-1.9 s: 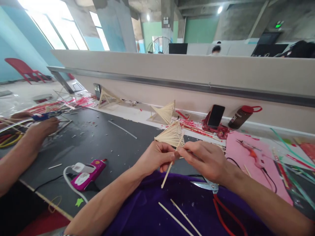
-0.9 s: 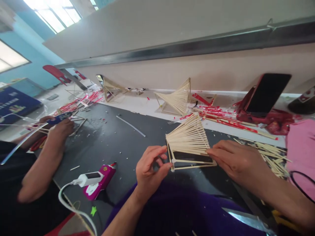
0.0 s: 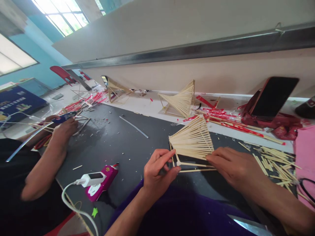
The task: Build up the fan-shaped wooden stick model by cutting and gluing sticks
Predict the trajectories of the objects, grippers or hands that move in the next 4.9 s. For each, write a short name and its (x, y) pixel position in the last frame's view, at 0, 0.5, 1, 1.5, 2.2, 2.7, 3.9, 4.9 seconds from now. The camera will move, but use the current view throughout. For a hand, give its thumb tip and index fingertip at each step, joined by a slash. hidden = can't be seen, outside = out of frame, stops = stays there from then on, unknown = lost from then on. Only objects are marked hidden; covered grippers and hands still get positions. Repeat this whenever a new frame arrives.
right hand: (215, 161)/(207, 161) (213, 160)/(205, 161) (209, 161)/(204, 160) (206, 159)/(206, 161) (207, 160)/(207, 162) (231, 151)/(224, 149) (220, 160)/(216, 164) (219, 159)/(215, 162)

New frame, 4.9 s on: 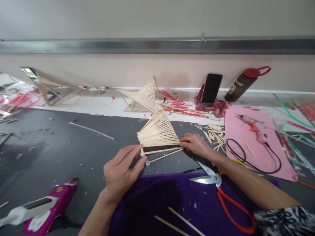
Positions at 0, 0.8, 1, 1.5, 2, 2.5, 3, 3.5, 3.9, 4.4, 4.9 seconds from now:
left hand: (142, 157)/(142, 147) (142, 158)/(142, 148) (142, 159)/(142, 149) (143, 159)/(141, 149) (142, 159)/(141, 149) (142, 159)/(138, 160) (147, 158)/(145, 155) (146, 158)/(145, 157) (146, 157)/(145, 157) (145, 157)/(144, 161) (134, 151)/(135, 150)
right hand: (181, 143)/(179, 146) (181, 144)/(180, 150) (180, 144)/(179, 150) (180, 145)/(178, 150) (180, 145)/(180, 151) (180, 144)/(180, 150) (182, 145)/(178, 146) (179, 144)/(178, 147) (179, 144)/(178, 147) (181, 143)/(177, 145) (184, 156)/(181, 156)

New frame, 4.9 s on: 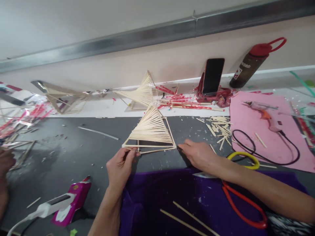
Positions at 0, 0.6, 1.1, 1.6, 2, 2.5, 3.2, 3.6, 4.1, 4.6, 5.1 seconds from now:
fan-shaped wooden stick model: (152, 129) (152, 129) (157, 132) (168, 137) (160, 141) (157, 141) (159, 142) (162, 142) (164, 141) (161, 141) (161, 145)
left hand: (134, 150)/(136, 149) (136, 151)/(137, 149) (141, 157)/(144, 156) (159, 171)/(158, 173) (141, 167)/(141, 158) (147, 169)/(149, 157) (140, 160)/(140, 147) (138, 155)/(142, 143) (142, 155)/(144, 143) (138, 151)/(141, 142) (145, 152)/(146, 143)
right hand: (186, 152)/(183, 152) (181, 150)/(176, 147) (184, 150)/(181, 150) (195, 154)/(190, 150) (192, 160)/(184, 153) (178, 162)/(168, 157) (182, 159)/(174, 154) (185, 161)/(180, 154) (187, 161)/(182, 154) (176, 166)/(173, 155) (174, 180)/(173, 170)

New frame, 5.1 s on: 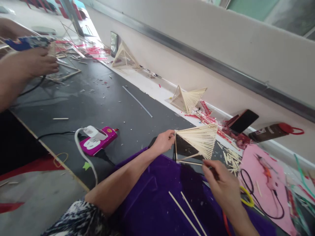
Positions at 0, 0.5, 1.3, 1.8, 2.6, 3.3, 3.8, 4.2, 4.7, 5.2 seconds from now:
fan-shaped wooden stick model: (198, 141) (202, 138) (200, 130) (196, 131) (202, 136) (201, 136) (202, 137) (202, 139) stops
left hand: (175, 138)/(176, 133) (177, 135)/(176, 133) (181, 135)/(185, 142) (186, 142)/(186, 144) (193, 151)/(190, 151) (193, 151)/(190, 152) (193, 152)/(191, 153) (195, 155)/(191, 155) stops
right hand: (206, 169)/(205, 163) (194, 154)/(190, 151) (230, 156)/(224, 154) (217, 140)/(214, 136) (200, 162)/(197, 160) (215, 157)/(214, 160) (203, 162)/(200, 161) (202, 163)/(202, 165) (203, 164)/(203, 166) (204, 166)/(204, 166)

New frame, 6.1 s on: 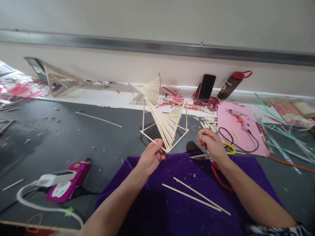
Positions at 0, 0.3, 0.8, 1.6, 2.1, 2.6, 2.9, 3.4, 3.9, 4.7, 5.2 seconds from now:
fan-shaped wooden stick model: (166, 124) (166, 124) (166, 124) (167, 124) (166, 124) (166, 123) (166, 124) (170, 129) (165, 127) (165, 123) (163, 119)
left hand: (162, 142)/(163, 144) (162, 142)/(163, 144) (163, 143)/(164, 144) (165, 143)/(165, 144) (163, 142)/(164, 144) (163, 142)/(164, 143) (163, 142)/(163, 144) (155, 141)/(156, 139) (150, 138)/(152, 134) (149, 125)/(151, 123) (146, 119)/(143, 116)
right hand: (200, 137)/(200, 139) (196, 144)/(197, 145) (176, 147)/(172, 148) (180, 145)/(178, 147) (223, 121)/(225, 125) (192, 129)/(190, 128) (182, 131)/(180, 132) (184, 139)/(183, 140) (180, 144)/(180, 149) (170, 149)/(171, 149) (163, 150)/(162, 146)

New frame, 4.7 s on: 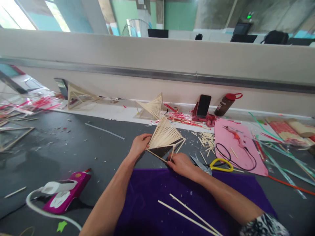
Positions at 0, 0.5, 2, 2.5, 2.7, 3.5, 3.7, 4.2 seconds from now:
left hand: (150, 138)/(152, 137) (148, 133)/(146, 129) (151, 153)/(152, 153) (151, 153)/(152, 154) stops
right hand: (169, 162)/(169, 163) (161, 163)/(161, 159) (181, 144)/(177, 145) (179, 144)/(176, 146) (179, 144)/(176, 146) (179, 146)/(178, 148) (179, 147)/(178, 149) (178, 146)/(176, 148)

